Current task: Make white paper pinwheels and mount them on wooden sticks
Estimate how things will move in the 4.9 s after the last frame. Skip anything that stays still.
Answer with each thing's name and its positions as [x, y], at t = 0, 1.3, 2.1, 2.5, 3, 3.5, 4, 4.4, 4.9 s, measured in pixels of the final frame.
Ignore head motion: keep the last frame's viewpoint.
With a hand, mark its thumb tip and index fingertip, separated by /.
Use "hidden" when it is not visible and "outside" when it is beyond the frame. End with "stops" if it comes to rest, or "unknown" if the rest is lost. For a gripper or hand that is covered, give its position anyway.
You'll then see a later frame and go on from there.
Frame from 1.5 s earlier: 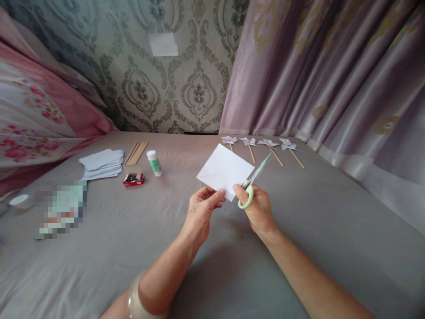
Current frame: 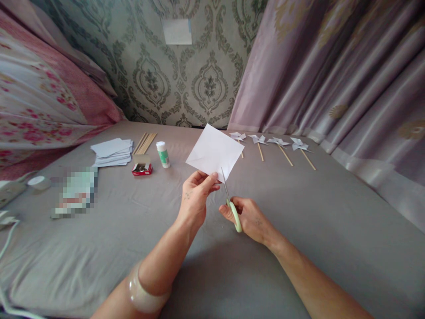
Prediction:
white paper square: [214, 153] [215, 153] [226, 157] [225, 157] [224, 158] [225, 158] [224, 158] [224, 159] [228, 159]
left hand: [221, 174]/[215, 178] [221, 174]/[216, 177] [229, 178]/[225, 181] [229, 178]/[225, 182] [229, 178]/[225, 181] [229, 178]/[225, 182] [229, 178]/[225, 182] [228, 178]/[224, 182] [227, 177]/[221, 182]
right hand: [216, 210]/[232, 218] [217, 206]/[235, 217] [220, 203]/[237, 212] stops

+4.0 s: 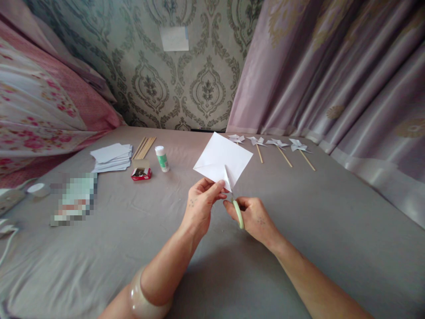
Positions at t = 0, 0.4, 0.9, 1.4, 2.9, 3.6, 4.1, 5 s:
white paper square: [222, 162] [223, 163] [226, 163] [201, 157] [234, 176] [213, 159] stops
green-handled scissors: [234, 200] [234, 200] [234, 201] [254, 188] [256, 184] [230, 205] stops
left hand: [228, 182]/[224, 186] [227, 182]/[223, 185] [226, 181]/[219, 185] [203, 174]/[198, 178] [233, 191]/[225, 194] [216, 177]/[209, 182] [219, 178]/[212, 184] [218, 178]/[212, 183]
right hand: [221, 206]/[238, 217] [221, 206]/[239, 217] [220, 206]/[232, 217] [239, 188]/[243, 199] [243, 184]/[248, 193] [216, 212]/[230, 219] stops

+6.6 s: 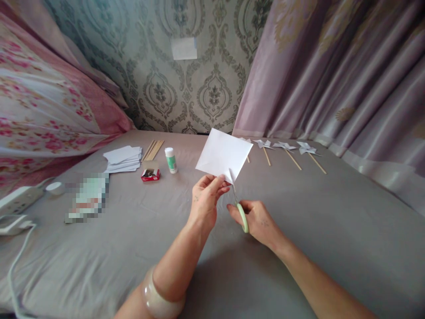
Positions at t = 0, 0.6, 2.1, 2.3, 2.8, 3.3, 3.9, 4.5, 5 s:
white paper square: [224, 156] [224, 156] [235, 161] [235, 160] [236, 160] [235, 160] [237, 160] [213, 154] [239, 179]
green-handled scissors: [238, 204] [239, 204] [245, 201] [245, 200] [245, 201] [244, 201] [244, 200] [251, 195] [272, 180]
left hand: [226, 175]/[221, 182] [227, 176]/[221, 183] [237, 181]/[230, 187] [237, 181]/[229, 187] [234, 178]/[230, 187] [235, 178]/[229, 187] [236, 180]/[229, 188] [211, 171]/[206, 173] [226, 183]/[223, 184]
right hand: [227, 208]/[242, 219] [226, 208]/[242, 219] [232, 205]/[248, 216] [232, 205]/[249, 216] [232, 204]/[246, 216] [235, 206]/[245, 217] [233, 205]/[244, 217] [241, 203]/[244, 208] [258, 180]/[261, 192]

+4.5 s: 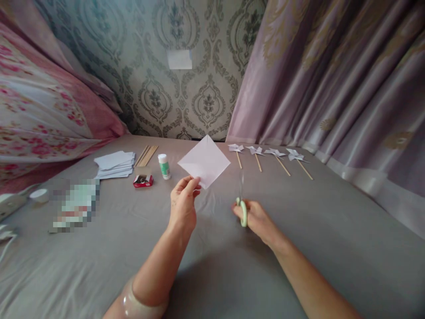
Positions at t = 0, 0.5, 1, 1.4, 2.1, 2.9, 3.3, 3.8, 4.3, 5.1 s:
white paper square: [205, 162] [230, 186] [234, 189] [238, 182] [208, 163] [214, 165] stops
green-handled scissors: [242, 202] [262, 187] [263, 189] [270, 187] [234, 212] stops
left hand: [203, 179]/[198, 181] [218, 191]/[215, 191] [222, 185]/[217, 184] [237, 199]/[232, 200] [216, 182]/[210, 188] [220, 185]/[216, 190] [221, 185]/[217, 190] stops
right hand: [233, 209]/[235, 214] [248, 187]/[251, 199] [248, 192]/[256, 200] [253, 188]/[260, 197] [223, 214]/[234, 225] [218, 220]/[234, 229] [218, 220]/[234, 228] [217, 219]/[234, 228] [218, 217]/[235, 227] [224, 216]/[235, 226]

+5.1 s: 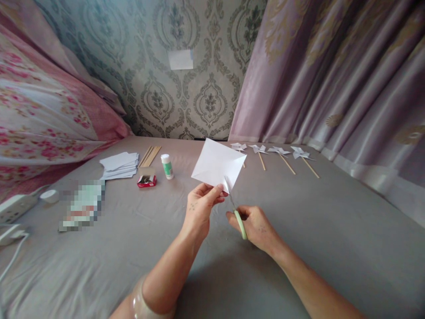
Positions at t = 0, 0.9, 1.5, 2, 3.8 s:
white paper square: [219, 166] [229, 170] [228, 170] [228, 170] [221, 176]
green-handled scissors: [236, 211] [241, 208] [240, 208] [240, 208] [326, 229]
left hand: [226, 186]/[221, 192] [235, 190]/[231, 196] [234, 191]/[230, 196] [234, 190]/[229, 194] [218, 187]/[213, 188]
right hand: [227, 216]/[238, 225] [231, 214]/[242, 222] [232, 213]/[244, 222] [232, 213]/[243, 222] [313, 211]/[317, 214]

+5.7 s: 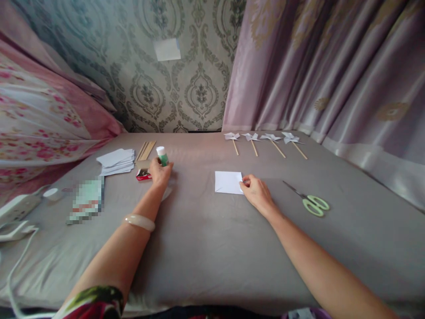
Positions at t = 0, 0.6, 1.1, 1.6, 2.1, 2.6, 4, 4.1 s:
green and white glue stick: hidden [198, 158] [224, 174] [236, 163] [246, 161] [230, 168] stops
right hand: [242, 183]/[242, 182] [241, 173]/[239, 178] [232, 181]/[227, 173] [240, 175]/[237, 169] [245, 156]/[248, 158] [225, 166]/[229, 165] [226, 172]/[228, 171] [227, 172]/[229, 170]

